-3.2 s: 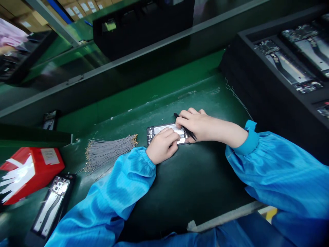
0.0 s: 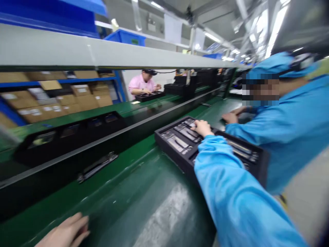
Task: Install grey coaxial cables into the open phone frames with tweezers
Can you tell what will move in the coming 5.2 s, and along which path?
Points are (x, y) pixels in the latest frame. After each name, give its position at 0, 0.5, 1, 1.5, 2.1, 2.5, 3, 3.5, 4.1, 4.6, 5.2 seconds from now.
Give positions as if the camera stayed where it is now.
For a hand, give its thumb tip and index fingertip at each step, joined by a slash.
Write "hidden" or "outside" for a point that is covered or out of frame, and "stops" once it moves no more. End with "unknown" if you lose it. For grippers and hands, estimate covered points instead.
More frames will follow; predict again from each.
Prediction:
black tweezers: hidden hidden hidden (122, 188) (130, 195) (137, 185) (133, 189) (128, 195) stops
open phone frame: (198, 127) (179, 138) (153, 153) (116, 174) (140, 197) (134, 200) (137, 195) stops

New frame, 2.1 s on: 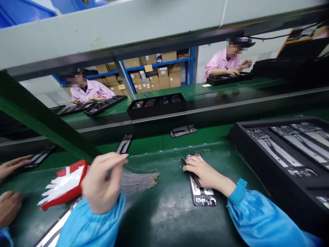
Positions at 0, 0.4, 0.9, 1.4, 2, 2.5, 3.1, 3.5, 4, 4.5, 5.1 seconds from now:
black tweezers: (191, 172) (198, 167) (196, 170) (192, 171) (192, 170) (192, 172) (192, 172) (192, 172) (189, 181) (226, 166) (227, 188)
open phone frame: (200, 180) (194, 178) (200, 177) (201, 178) (201, 178) (201, 178) (201, 178) (201, 178) (202, 178) (202, 178) (183, 184)
left hand: (124, 162)/(129, 157) (171, 182)/(178, 182) (176, 182)/(178, 180) (172, 185)/(172, 188) (174, 182)/(174, 184) (174, 181)/(174, 184) (174, 181)/(174, 184) (174, 181)/(174, 185) (175, 182)/(174, 185) (179, 193)/(179, 195) (194, 201)/(194, 203)
right hand: (194, 174)/(183, 172) (198, 168)/(196, 167) (194, 170)/(189, 166) (185, 176)/(182, 175) (184, 175)/(185, 172) (184, 176)/(183, 175) (184, 176)/(184, 175) (184, 176)/(184, 175) (181, 181)/(180, 183) (219, 169)/(220, 172) (215, 191)/(214, 187)

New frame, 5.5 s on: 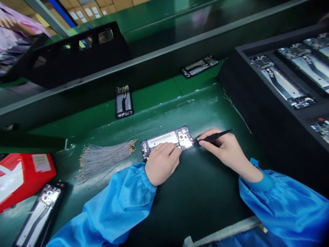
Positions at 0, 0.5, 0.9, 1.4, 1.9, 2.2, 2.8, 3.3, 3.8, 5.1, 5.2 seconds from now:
black tweezers: (214, 137) (213, 137) (213, 139) (213, 139) (213, 145) (212, 143) (189, 134) (191, 134) (186, 132) stops
left hand: (178, 154)/(178, 155) (178, 155)/(178, 155) (178, 155)/(178, 155) (178, 154)/(178, 155) (178, 155)/(178, 156) (177, 152)/(178, 153) (174, 146)/(181, 141) (175, 156)/(188, 151) (175, 156)/(187, 150) (171, 154)/(180, 150) (171, 154)/(180, 152)
right hand: (200, 141)/(199, 140) (200, 142)/(199, 141) (200, 144)/(198, 143) (200, 144)/(198, 142) (200, 149)/(197, 148) (199, 145)/(196, 143) (191, 142)/(182, 136) (190, 142)/(182, 135) (190, 142)/(180, 134) (185, 145)/(180, 134) (184, 146)/(180, 133)

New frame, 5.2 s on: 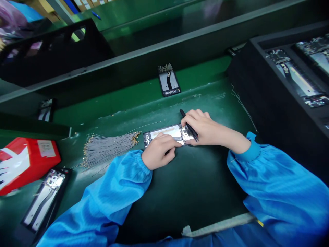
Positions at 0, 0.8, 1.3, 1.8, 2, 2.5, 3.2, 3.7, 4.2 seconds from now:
black tweezers: (189, 126) (185, 127) (185, 128) (183, 127) (183, 127) (191, 84) (189, 86) (193, 120) (181, 150)
open phone frame: (169, 137) (167, 139) (165, 140) (166, 140) (170, 140) (164, 111) (147, 83) stops
open phone frame: (169, 80) (169, 80) (169, 80) (169, 80) (169, 80) (187, 70) (180, 76) (185, 94) (190, 142)
left hand: (174, 148)/(183, 147) (173, 146)/(180, 147) (173, 144)/(178, 145) (172, 146)/(179, 149) (177, 150)/(179, 139) (171, 121)/(169, 100) (158, 122)/(159, 116) (162, 125)/(163, 123) (160, 151)/(164, 149)
right hand: (187, 141)/(184, 128) (184, 141)/(181, 130) (182, 141)/(181, 130) (183, 141)/(180, 130) (183, 142)/(179, 130) (184, 88)/(184, 79) (184, 88)/(187, 80) (184, 120)/(188, 110) (174, 146)/(171, 144)

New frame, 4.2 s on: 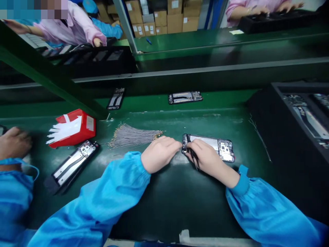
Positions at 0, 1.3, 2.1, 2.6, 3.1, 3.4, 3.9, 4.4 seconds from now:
black tweezers: (194, 157) (202, 142) (197, 148) (243, 143) (234, 167) (230, 168) (228, 173) (228, 168)
open phone frame: (208, 148) (206, 143) (208, 144) (210, 148) (190, 147) (191, 146) (191, 146) (189, 151)
left hand: (179, 150)/(181, 150) (181, 146)/(181, 148) (181, 146)/(181, 148) (184, 159)/(180, 162) (192, 164)/(191, 166) (195, 164)/(193, 166) stops
right hand: (189, 152)/(186, 149) (190, 144)/(189, 143) (188, 147)/(186, 148) (235, 144)/(234, 144) (219, 167)/(217, 164) (217, 169)/(214, 165) (213, 173)/(210, 169) (213, 164)/(207, 159)

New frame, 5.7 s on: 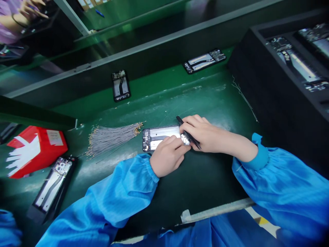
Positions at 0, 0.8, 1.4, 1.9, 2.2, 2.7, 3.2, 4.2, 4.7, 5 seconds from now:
black tweezers: (189, 133) (189, 130) (188, 130) (186, 129) (186, 129) (182, 130) (181, 132) (181, 133) (190, 117) (194, 105)
open phone frame: (168, 139) (167, 138) (168, 139) (168, 138) (168, 138) (167, 138) (167, 138) (167, 138) (170, 137) (161, 117)
left hand: (183, 151)/(190, 148) (174, 150)/(184, 149) (176, 150)/(183, 149) (173, 148)/(178, 150) (173, 148)/(179, 151) (173, 149)/(179, 152) (173, 145)/(177, 147) (173, 147)/(177, 150) (178, 150)/(178, 137) (169, 124)/(169, 106)
right hand: (192, 140)/(183, 135) (191, 141)/(182, 133) (188, 142)/(182, 132) (186, 142)/(181, 131) (184, 143)/(181, 131) (184, 141)/(178, 131) (181, 143)/(177, 134) (177, 143)/(174, 133) (182, 124)/(180, 117) (188, 108)/(185, 104)

